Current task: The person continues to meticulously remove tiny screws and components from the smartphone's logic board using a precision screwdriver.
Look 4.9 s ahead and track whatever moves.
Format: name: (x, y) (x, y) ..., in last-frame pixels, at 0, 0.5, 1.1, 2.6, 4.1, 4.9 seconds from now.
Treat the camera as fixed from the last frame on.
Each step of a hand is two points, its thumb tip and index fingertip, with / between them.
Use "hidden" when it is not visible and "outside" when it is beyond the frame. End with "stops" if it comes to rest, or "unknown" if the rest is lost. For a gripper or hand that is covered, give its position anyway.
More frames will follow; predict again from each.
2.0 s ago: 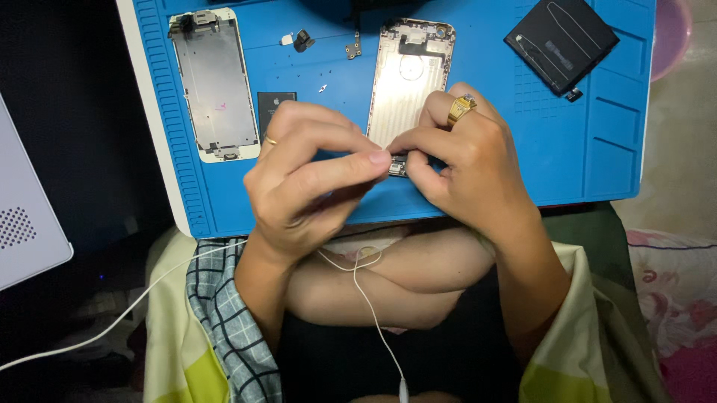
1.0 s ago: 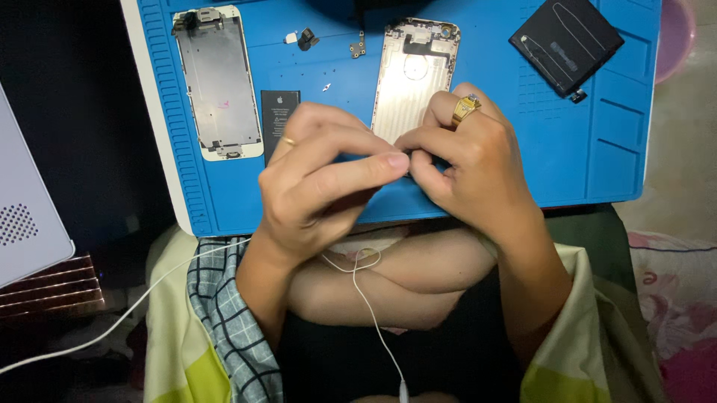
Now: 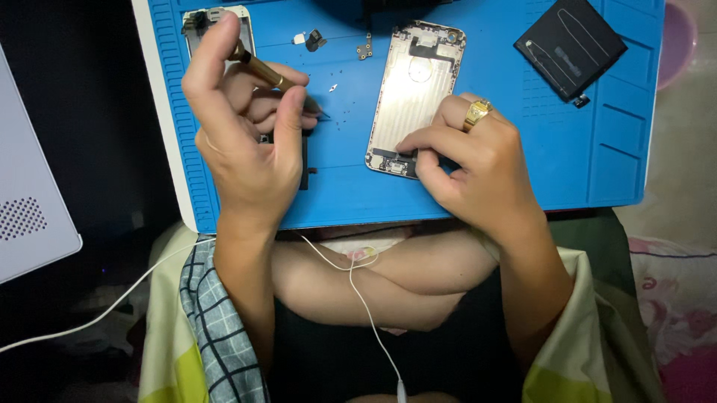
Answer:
gold precision screwdriver: (272, 78) (266, 78) (279, 82) (349, 127) (387, 146) hidden
left hand: (293, 83)/(225, 28) (281, 77)/(211, 29) (297, 85)/(233, 30) (361, 138)/(305, 88) (385, 157)/(371, 135) (386, 173)/(415, 172)
right hand: (430, 141)/(402, 151) (443, 132)/(412, 139) (449, 129)/(414, 137) (395, 142)/(405, 151) (429, 137)/(405, 144) (431, 135)/(404, 143)

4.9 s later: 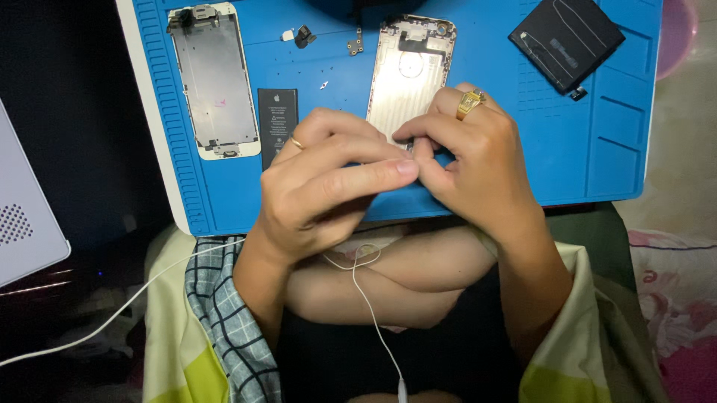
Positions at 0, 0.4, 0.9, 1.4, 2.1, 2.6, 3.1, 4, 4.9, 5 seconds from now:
gold precision screwdriver: hidden hidden hidden hidden (287, 94) (285, 91) (324, 122) (326, 127) (341, 137) (350, 139)
left hand: (377, 172)/(407, 170) (400, 177)/(400, 164) (381, 167)/(402, 161) (402, 172)/(418, 164) (298, 94)/(244, 45) (297, 90)/(225, 35) (342, 122)/(277, 78) (339, 125)/(275, 86) (359, 146)/(306, 113) (371, 151)/(330, 121)
right hand: (426, 131)/(398, 140) (422, 130)/(397, 140) (424, 132)/(398, 140) (426, 133)/(396, 140) (423, 128)/(400, 138) (415, 126)/(400, 136) (381, 150)/(391, 145) (382, 146)/(401, 155) (419, 131)/(401, 134) (432, 121)/(409, 128)

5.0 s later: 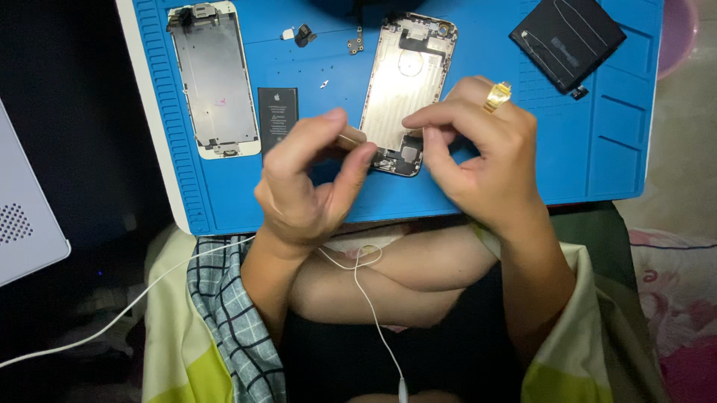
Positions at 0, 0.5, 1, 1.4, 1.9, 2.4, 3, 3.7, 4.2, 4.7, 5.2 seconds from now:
gold precision screwdriver: (350, 138) (366, 144) (398, 167) (398, 161) (411, 162) (234, 79) (273, 79) (303, 106) (325, 113) (329, 116) (345, 139)
left hand: (370, 149)/(329, 120) (382, 150)/(352, 128) (408, 180)/(427, 168) (397, 172)/(429, 166) (408, 160)/(440, 164) (255, 77)/(151, 28) (285, 79)/(218, 28) (317, 105)/(241, 49) (338, 116)/(276, 61) (345, 121)/(284, 65) (360, 150)/(315, 127)
right hand: (432, 119)/(409, 127) (435, 119)/(413, 127) (429, 118)/(406, 127) (431, 118)/(408, 125) (431, 117)/(407, 127) (431, 118)/(406, 124) (433, 119)/(407, 125) (382, 138)/(395, 130) (384, 139)/(397, 145) (385, 139)/(401, 146) (401, 132)/(394, 139)

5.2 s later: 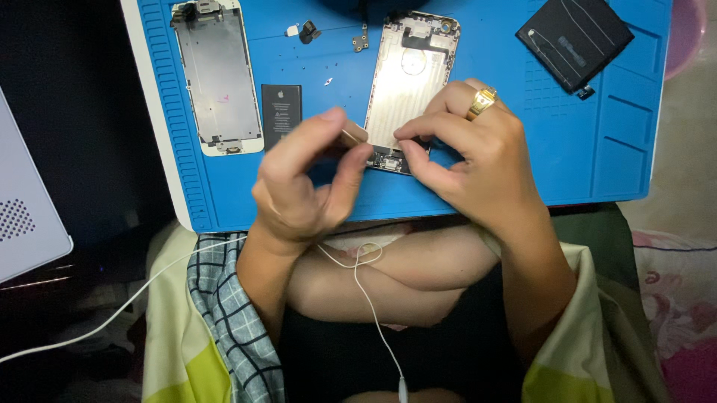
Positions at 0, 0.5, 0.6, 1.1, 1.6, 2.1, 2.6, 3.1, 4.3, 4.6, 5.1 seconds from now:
gold precision screwdriver: (351, 137) (366, 140) (370, 140) (382, 159) (379, 158) hidden hidden hidden (287, 83) (291, 81) (307, 100)
left hand: (365, 148)/(320, 124) (376, 149)/(352, 128) (378, 149)/(349, 131) (381, 174)/(396, 165) (378, 181)/(391, 167) (388, 175)/(397, 171) (389, 177)/(394, 171) (387, 169)/(400, 170) (302, 90)/(244, 53) (306, 85)/(250, 48) (321, 104)/(247, 64)
right hand: (407, 130)/(400, 138) (405, 130)/(398, 137) (405, 130)/(401, 139) (393, 155)/(390, 143) (395, 158)/(392, 145) (395, 153)/(399, 148) (395, 152)/(391, 145) (392, 155)/(394, 145) (382, 164)/(395, 140) (382, 154)/(398, 136) (389, 136)/(400, 130)

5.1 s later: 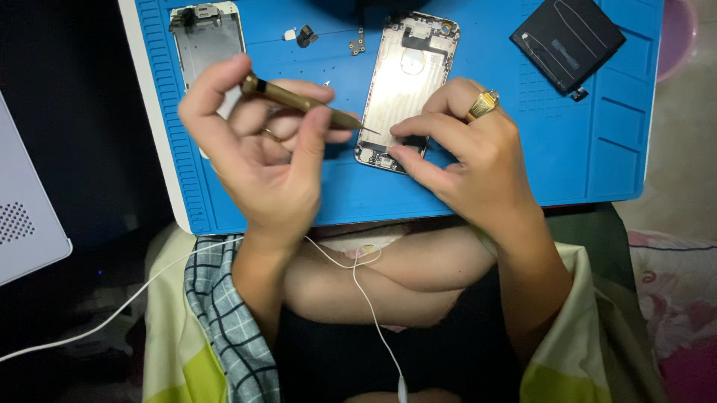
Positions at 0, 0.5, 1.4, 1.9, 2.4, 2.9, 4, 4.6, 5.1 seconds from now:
gold precision screwdriver: (305, 104) (331, 115) (333, 119) (337, 134) (369, 148) hidden (390, 167) (394, 177) (318, 125)
left hand: (319, 108)/(246, 70) (344, 122)/(279, 82) (347, 126)/(282, 88) (354, 140)/(297, 106) (386, 159)/(350, 137) (394, 167)/(377, 155) (414, 190)/(406, 176) (391, 187)/(410, 181) (349, 132)/(349, 126)
right hand: (387, 138)/(397, 133) (390, 138)/(404, 143) (387, 140)/(406, 149) (420, 134)/(398, 136) (405, 135)/(399, 137) (406, 137)/(400, 139) (396, 138)/(396, 138) (403, 135)/(399, 141) (401, 136)/(398, 137)

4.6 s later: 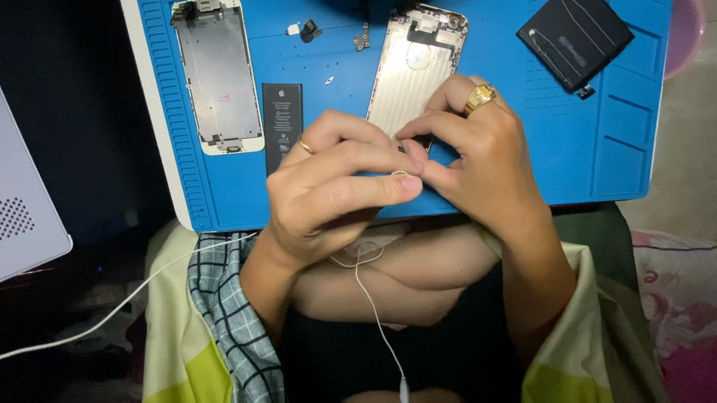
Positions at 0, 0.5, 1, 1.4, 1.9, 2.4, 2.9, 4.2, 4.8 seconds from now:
gold precision screwdriver: (400, 174) (322, 121) (259, 71) (279, 77) (293, 87) (335, 106) (336, 107) (351, 134) (363, 137)
left hand: (397, 184)/(416, 178) (353, 128)/(354, 122) (275, 69)/(197, 19) (296, 79)/(238, 38) (306, 89)/(249, 40) (344, 111)/(294, 53) (349, 116)/(299, 55) (372, 153)/(338, 109) (376, 150)/(348, 116)
right hand: (408, 132)/(403, 138) (406, 133)/(402, 134) (417, 120)/(411, 130) (421, 115)/(412, 125) (407, 121)/(411, 120) (397, 129)/(412, 127) (403, 127)/(413, 134) (389, 157)/(395, 139) (390, 156)/(400, 141)

